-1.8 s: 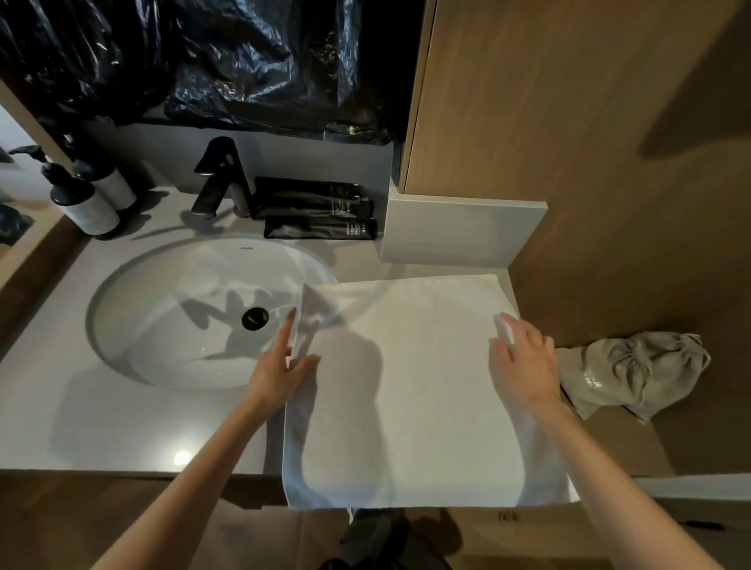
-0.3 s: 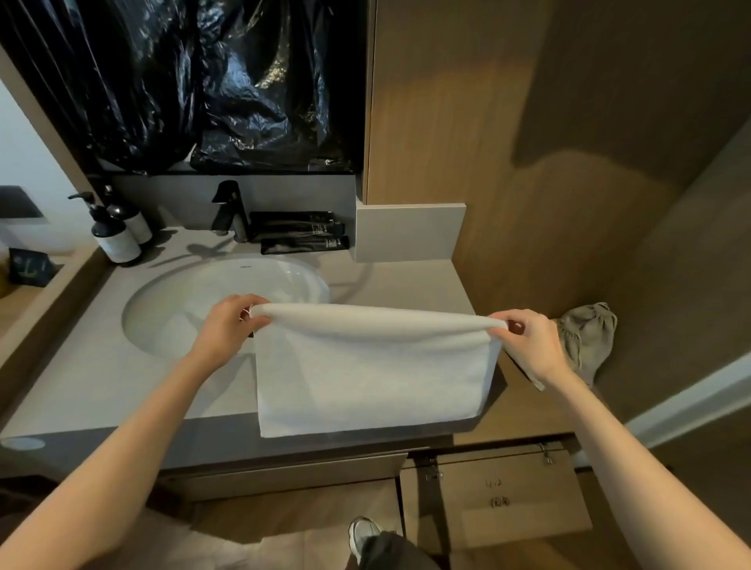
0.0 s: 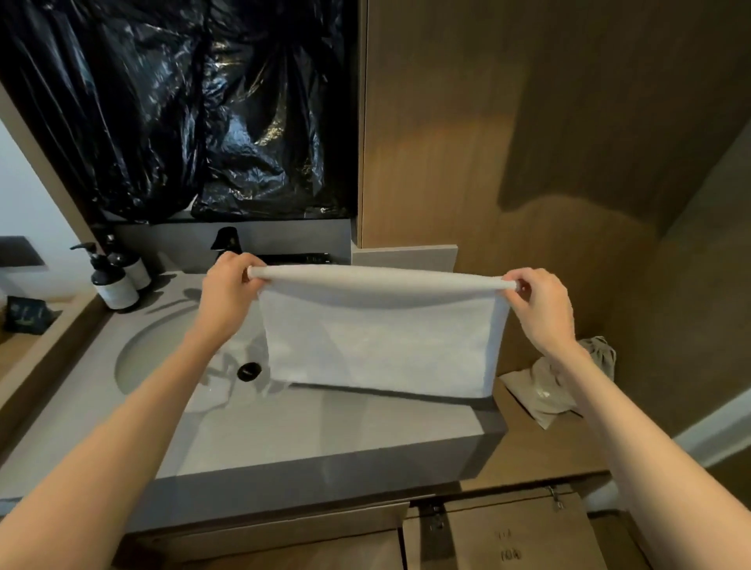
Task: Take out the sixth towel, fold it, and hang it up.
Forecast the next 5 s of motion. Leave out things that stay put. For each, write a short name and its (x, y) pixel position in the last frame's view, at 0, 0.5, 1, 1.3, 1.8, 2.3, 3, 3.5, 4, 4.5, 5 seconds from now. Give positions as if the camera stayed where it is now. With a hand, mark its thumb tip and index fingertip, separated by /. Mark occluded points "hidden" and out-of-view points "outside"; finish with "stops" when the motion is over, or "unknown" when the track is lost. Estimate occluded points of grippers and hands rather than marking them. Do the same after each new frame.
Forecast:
white towel: (383, 327) (388, 355) (388, 365) (389, 368) (388, 370) (389, 365) (386, 381) (384, 402) (385, 388) (386, 376) (384, 377)
left hand: (262, 279)/(264, 272) (293, 397)/(296, 388) (303, 373)/(290, 372) (300, 366)/(293, 376) (296, 373)/(289, 371) (380, 390)/(375, 363) (347, 422)/(339, 385) (300, 464)/(332, 420) (284, 394)/(274, 405) (296, 344)/(291, 355) (295, 348)/(290, 352)
right hand: (503, 284)/(504, 280) (490, 387)/(492, 384) (470, 372)/(485, 379) (485, 377)/(488, 385) (482, 391)/(488, 371) (393, 389)/(394, 365) (439, 427)/(437, 387) (490, 451)/(447, 410) (488, 385)/(488, 380) (480, 369)/(480, 375) (476, 365)/(480, 371)

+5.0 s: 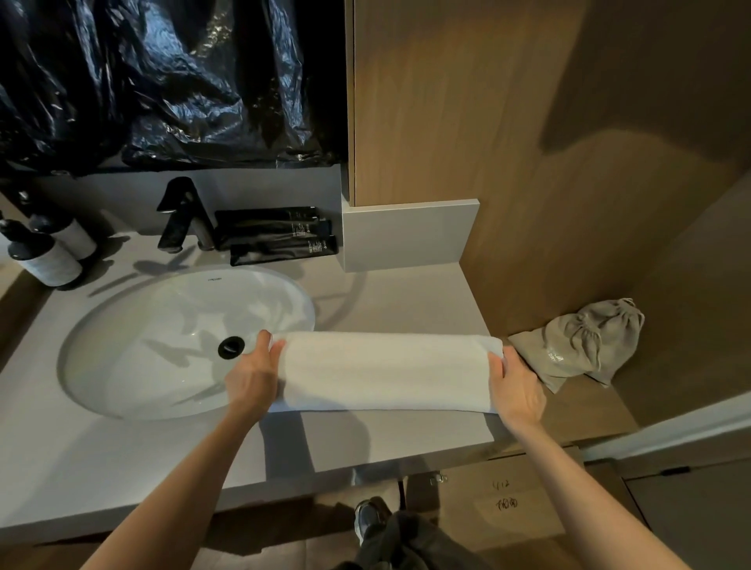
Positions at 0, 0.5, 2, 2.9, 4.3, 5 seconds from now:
white towel: (385, 371) (414, 374) (386, 335) (389, 338) (388, 392) (387, 390)
left hand: (275, 340)/(270, 343) (225, 342)/(221, 358) (299, 346)/(280, 333) (312, 336)/(308, 333) (297, 336)/(283, 350) (371, 380)/(372, 357)
right hand: (497, 355)/(500, 361) (528, 357)/(533, 361) (476, 360)/(491, 335) (476, 336)/(474, 335) (469, 347)/(479, 344) (388, 374)/(383, 349)

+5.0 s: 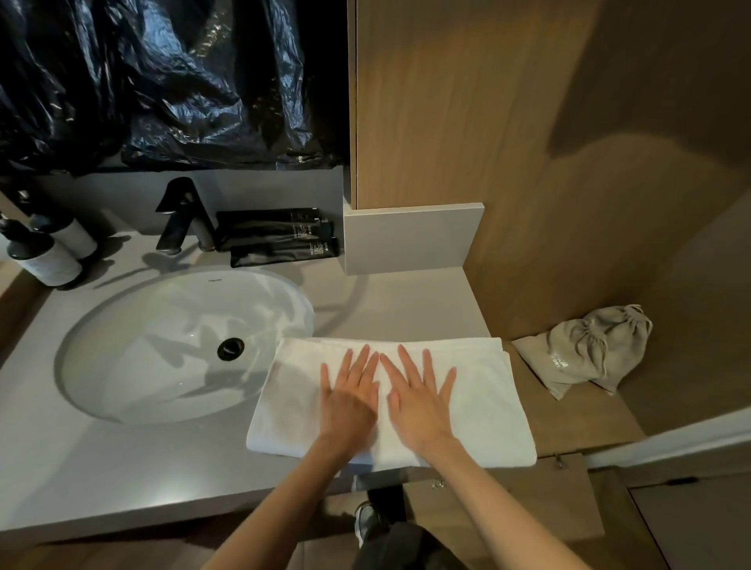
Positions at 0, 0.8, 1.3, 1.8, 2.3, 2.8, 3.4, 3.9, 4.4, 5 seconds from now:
white towel: (386, 397) (388, 402) (390, 407) (396, 432) (396, 428) (394, 398) (394, 394) (393, 394) (393, 399) (400, 411)
left hand: (371, 388)/(373, 363) (307, 395)/(304, 363) (320, 481)/(323, 417) (265, 482)/(297, 445) (263, 437)/(252, 445) (275, 376)/(269, 384) (277, 377)/(261, 351) (378, 390)/(377, 364) (342, 434)/(348, 383) (287, 380)/(282, 384)
right hand: (387, 382)/(384, 355) (464, 407)/(463, 370) (499, 460)/(453, 419) (529, 481)/(494, 457) (536, 439)/(535, 431) (513, 379)/(516, 379) (509, 374)/(522, 375) (388, 392)/(392, 361) (447, 433)/(448, 376) (512, 406)/(517, 393)

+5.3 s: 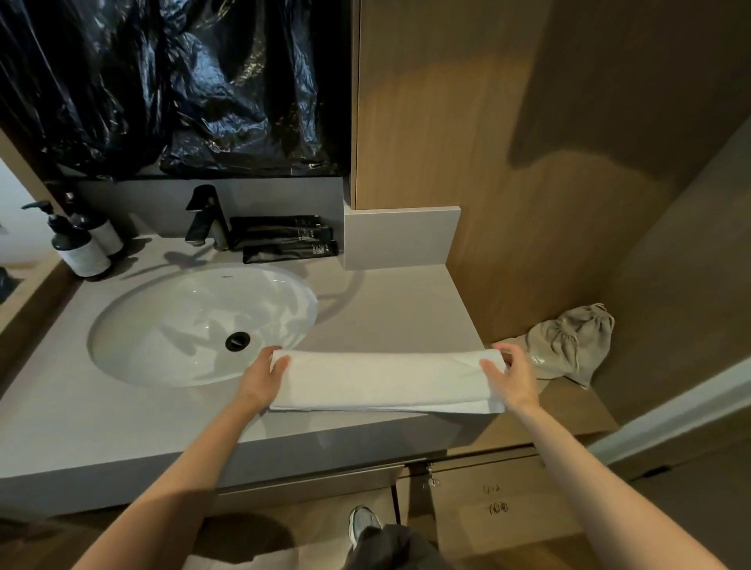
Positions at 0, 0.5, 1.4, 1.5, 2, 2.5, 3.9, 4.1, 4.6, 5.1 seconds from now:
white towel: (385, 381) (383, 384) (395, 382) (394, 382) (388, 376) (362, 370) (379, 377) (376, 376) (372, 384) (376, 385)
left hand: (284, 358)/(278, 352) (369, 413)/(371, 376) (410, 352)/(420, 345) (410, 344)/(421, 339) (411, 338)/(425, 335) (459, 341)/(468, 335) (369, 394)/(394, 366) (350, 406)/(386, 383) (360, 404)/(384, 392) (332, 393)/(329, 373)
right hand: (482, 361)/(491, 348) (476, 373)/(506, 361) (510, 357)/(511, 355) (499, 372)/(510, 377) (487, 368)/(487, 373) (487, 357)/(490, 365) (483, 375)/(487, 353) (486, 374)/(485, 352) (483, 385)/(477, 342) (418, 380)/(422, 347)

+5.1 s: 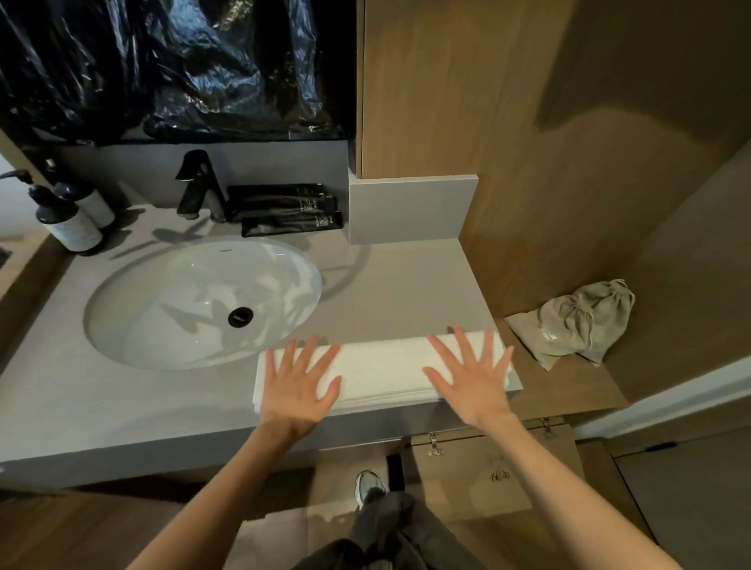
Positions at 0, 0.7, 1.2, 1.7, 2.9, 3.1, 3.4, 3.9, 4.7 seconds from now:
white towel: (383, 370) (386, 398) (453, 381) (709, 436) hidden hidden hidden hidden hidden
left hand: (337, 378)/(334, 355) (278, 431)/(307, 389) (317, 438)/(319, 423) (684, 402)/(665, 352) unknown
right hand: (427, 366)/(433, 331) (502, 409)/(470, 376) (583, 336)/(608, 308) outside unknown

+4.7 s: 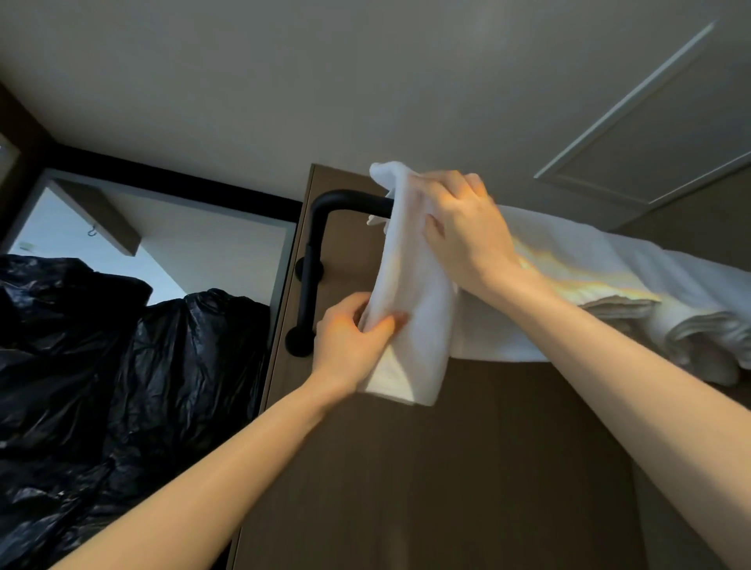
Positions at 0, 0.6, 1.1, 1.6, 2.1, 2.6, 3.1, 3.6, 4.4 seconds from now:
white towel: (413, 282) (435, 235) (418, 202) (414, 207) (423, 246) (422, 251) (420, 247) (429, 253) (411, 249)
left hand: (403, 314)/(392, 303) (452, 231)/(424, 239) (403, 266)/(350, 242) (388, 275)/(359, 255) (414, 258)/(398, 244) (413, 300)/(405, 259) (409, 233)/(413, 261) (431, 234)/(401, 230) (395, 280)/(407, 262)
right hand: (438, 213)/(413, 175) (472, 315)/(461, 271) (519, 204)/(492, 167) (493, 220)/(480, 179) (472, 319)/(446, 296) (415, 352)/(420, 284) (441, 330)/(421, 287) (446, 341)/(429, 299) (416, 307)/(416, 261)

